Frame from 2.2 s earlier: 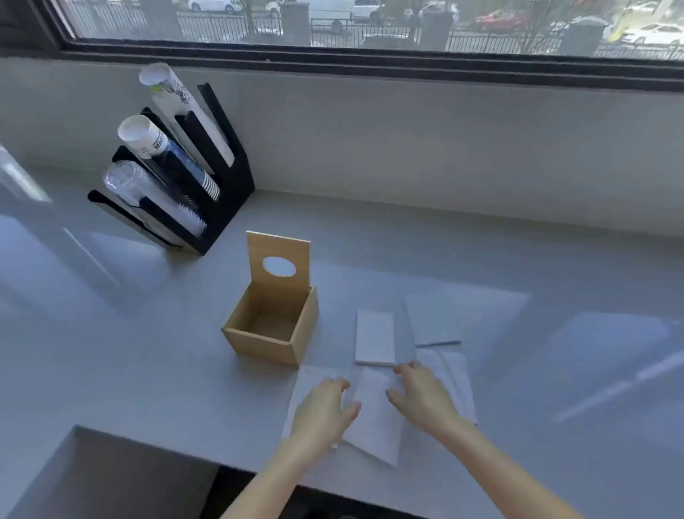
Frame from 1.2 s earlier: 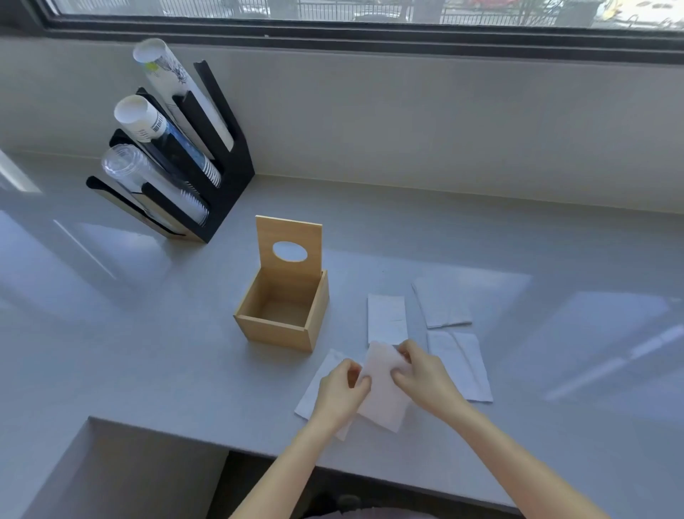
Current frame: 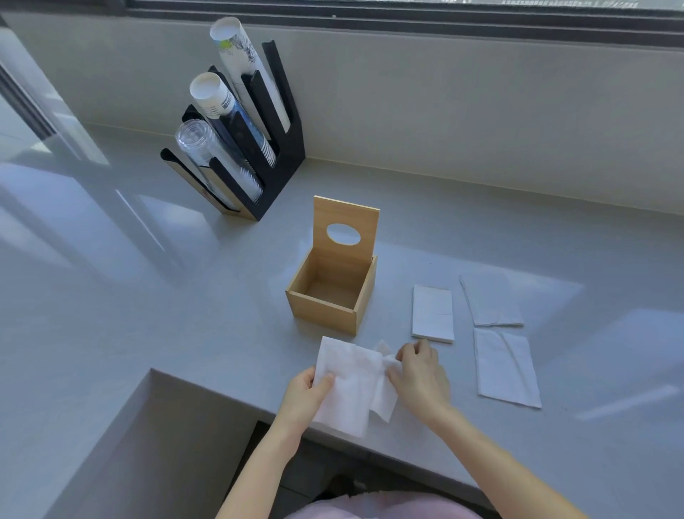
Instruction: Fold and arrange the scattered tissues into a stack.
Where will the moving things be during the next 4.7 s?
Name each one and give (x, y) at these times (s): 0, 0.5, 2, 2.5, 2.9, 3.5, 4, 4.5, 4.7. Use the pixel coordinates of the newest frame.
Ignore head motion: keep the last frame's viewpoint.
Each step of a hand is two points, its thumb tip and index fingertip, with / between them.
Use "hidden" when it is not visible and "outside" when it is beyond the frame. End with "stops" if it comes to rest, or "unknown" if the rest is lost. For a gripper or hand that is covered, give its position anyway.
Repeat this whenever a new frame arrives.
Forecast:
white folded tissue: (346, 387) (355, 380) (371, 383) (408, 370) (449, 375) (455, 368) (418, 355) hidden hidden
white folded tissue: (385, 385) (417, 368) (375, 385) hidden hidden hidden hidden hidden hidden
white folded tissue: (507, 367) (507, 367) (507, 367) (507, 367) (507, 367) (498, 366) (468, 333) (429, 355) (424, 355)
left hand: (335, 371)/(340, 373) (337, 365)/(344, 365) (360, 366)/(370, 365) (393, 354)/(406, 355) (428, 362)/(444, 362) (428, 358)/(447, 357) (410, 345)/(426, 341) (399, 339)/(424, 341) (399, 337)/(419, 339)
right hand: (394, 358)/(402, 354) (431, 352)/(426, 336) (395, 365)/(396, 356) (457, 351)/(451, 342) (510, 353)/(512, 331) (510, 353)/(513, 354) (480, 322)/(476, 325) (440, 340)/(436, 339) (435, 342)/(431, 339)

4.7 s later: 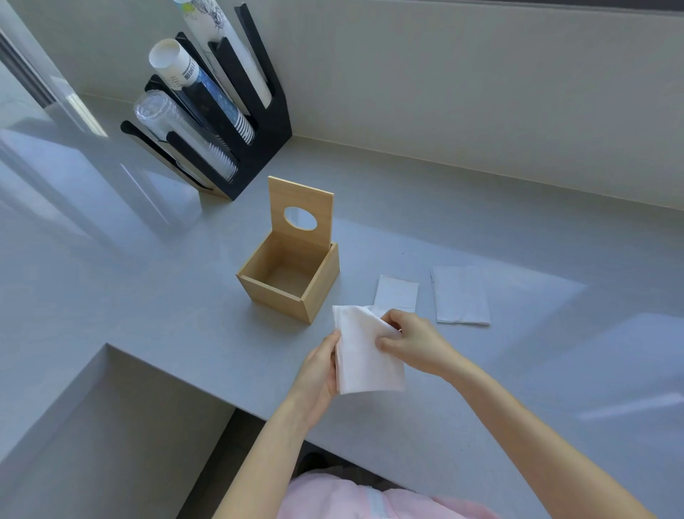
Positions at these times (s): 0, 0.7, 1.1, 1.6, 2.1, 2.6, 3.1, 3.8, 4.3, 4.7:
white folded tissue: (370, 350) (360, 341) (358, 336) (357, 336) (353, 338) (348, 341) hidden hidden hidden hidden
white folded tissue: (395, 295) (395, 295) (395, 295) (392, 305) (399, 309) (386, 321) (368, 346) (371, 338) (382, 333) (377, 332)
white folded tissue: (461, 295) (461, 295) (461, 295) (461, 295) (461, 295) (461, 295) (461, 295) (461, 295) (454, 289) (436, 288)
left hand: (344, 329)/(367, 333) (345, 334)/(358, 334) (342, 329)/(356, 327) (341, 329)/(354, 327) (338, 331)/(352, 329) (349, 330)/(364, 330) (351, 329)/(370, 333) (361, 334)/(368, 327) (370, 328)/(377, 320) (366, 327)/(372, 318)
right hand: (381, 337)/(378, 334) (406, 308)/(399, 297) (407, 294)/(411, 270) (413, 294)/(410, 286) (412, 304)/(412, 291) (391, 323)/(383, 300) (379, 339)/(373, 321) (444, 300)/(444, 295) (465, 302)/(474, 305) (451, 298)/(450, 296)

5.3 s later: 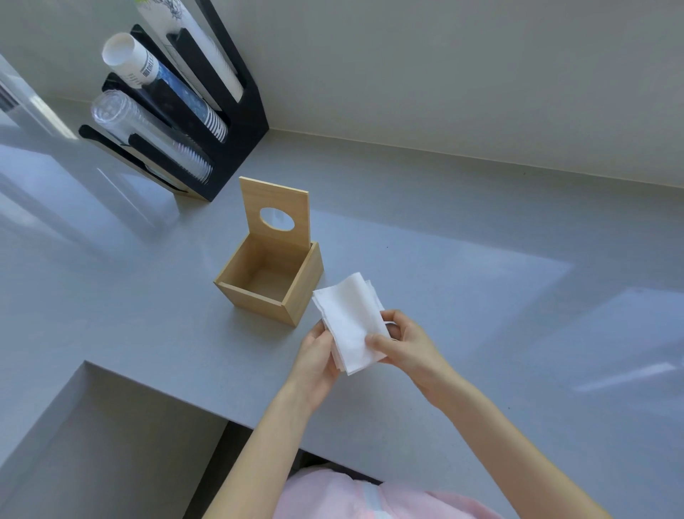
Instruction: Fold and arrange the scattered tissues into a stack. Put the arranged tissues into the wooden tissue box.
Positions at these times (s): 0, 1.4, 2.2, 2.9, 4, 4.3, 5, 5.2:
white folded tissue: (352, 322) (352, 328) (341, 353) (245, 285) (260, 269) (262, 276) stops
left hand: (352, 324)/(363, 314) (344, 327)/(351, 316) (320, 315)/(333, 310) (235, 252)/(243, 252) (244, 243)/(258, 233) (242, 257)/(258, 248) (254, 264)/(267, 249) (249, 256)/(268, 251)
right hand: (368, 339)/(364, 320) (375, 326)/(383, 315) (345, 341)/(339, 317) (284, 281)/(279, 277) (302, 261)/(292, 262) (295, 271)/(288, 274) (293, 268)/(290, 266) (295, 254)/(292, 257)

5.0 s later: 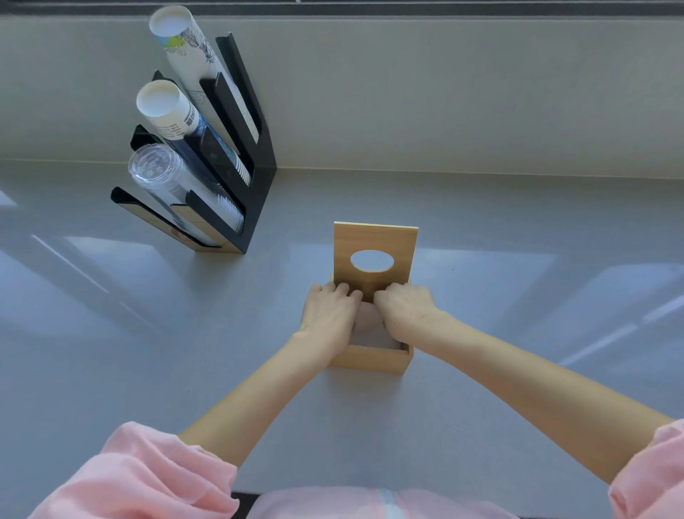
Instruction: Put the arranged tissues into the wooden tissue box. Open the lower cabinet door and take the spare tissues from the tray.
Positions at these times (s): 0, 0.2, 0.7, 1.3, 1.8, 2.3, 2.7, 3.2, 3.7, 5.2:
left hand: (348, 313)/(354, 293) (348, 306)/(359, 296) (348, 325)/(345, 328) (364, 319)/(352, 330) (349, 338)/(355, 347) (351, 380)/(354, 338) (371, 506)/(351, 432) outside outside outside/(377, 502)
right hand: (393, 308)/(383, 307) (403, 294)/(394, 298) (386, 327)/(382, 331) (379, 317)/(377, 325) (400, 349)/(393, 348) (415, 398)/(403, 352) outside/(447, 449) outside outside outside

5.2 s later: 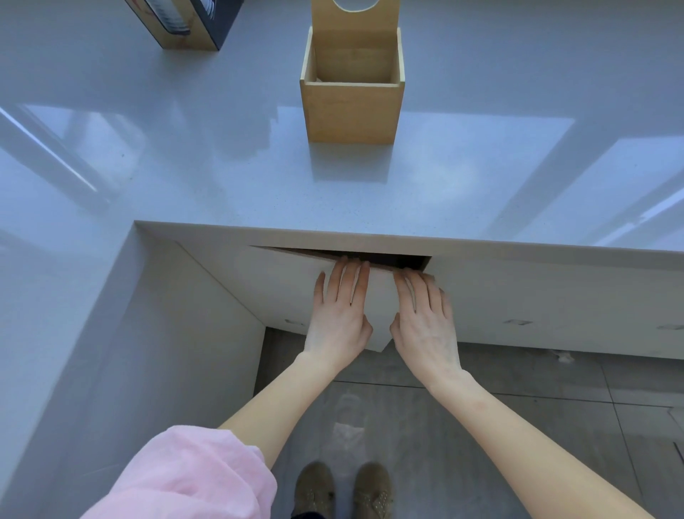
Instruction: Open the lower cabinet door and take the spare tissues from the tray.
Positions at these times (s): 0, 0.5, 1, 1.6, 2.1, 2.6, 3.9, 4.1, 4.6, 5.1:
white cabinet door: (305, 294) (282, 321) (248, 351) (210, 380) (190, 374) (180, 372) (155, 293) stops
left hand: (356, 325)/(359, 271) (345, 356)/(354, 325) (290, 416)/(297, 404) (183, 437)/(162, 388) (155, 438)/(128, 400) (179, 437)/(138, 401) (273, 295)/(259, 271) (274, 281)/(261, 261) (278, 252)/(268, 243) (288, 260)/(275, 250)
right hand: (411, 328)/(402, 282) (391, 346)/(384, 330) (311, 448)/(311, 424) outside/(198, 467) (154, 507)/(182, 444) (277, 392)/(288, 356) (312, 297)/(321, 272) (309, 277)/(317, 263) (299, 254)/(302, 258) (292, 257)/(302, 257)

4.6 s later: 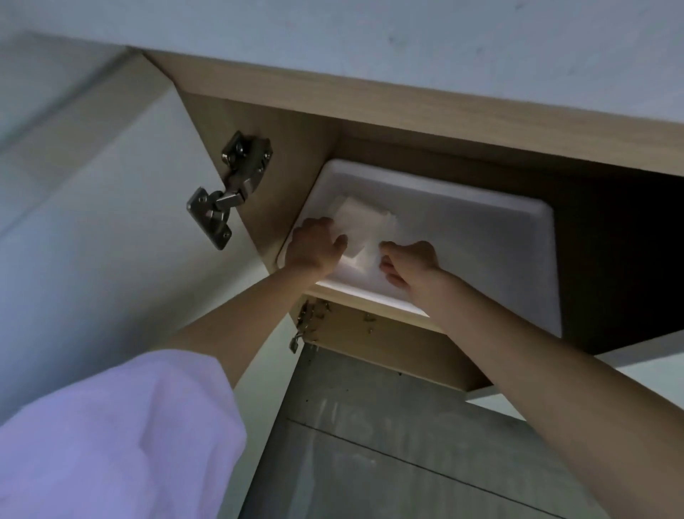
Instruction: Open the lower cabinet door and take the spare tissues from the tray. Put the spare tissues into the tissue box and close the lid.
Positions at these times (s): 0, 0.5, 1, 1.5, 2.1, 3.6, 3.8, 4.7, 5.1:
stack of white spare tissues: (361, 227) (370, 232) (374, 227) (383, 248) hidden hidden hidden hidden hidden
left hand: (344, 235)/(328, 220) (356, 252)/(336, 233) (362, 255)/(331, 230) (353, 249)/(352, 256) (341, 341)/(343, 312) unknown
right hand: (378, 245)/(383, 253) (364, 248)/(376, 254) (365, 248)/(373, 246) (371, 257)/(372, 248) (400, 384)/(390, 337) unknown

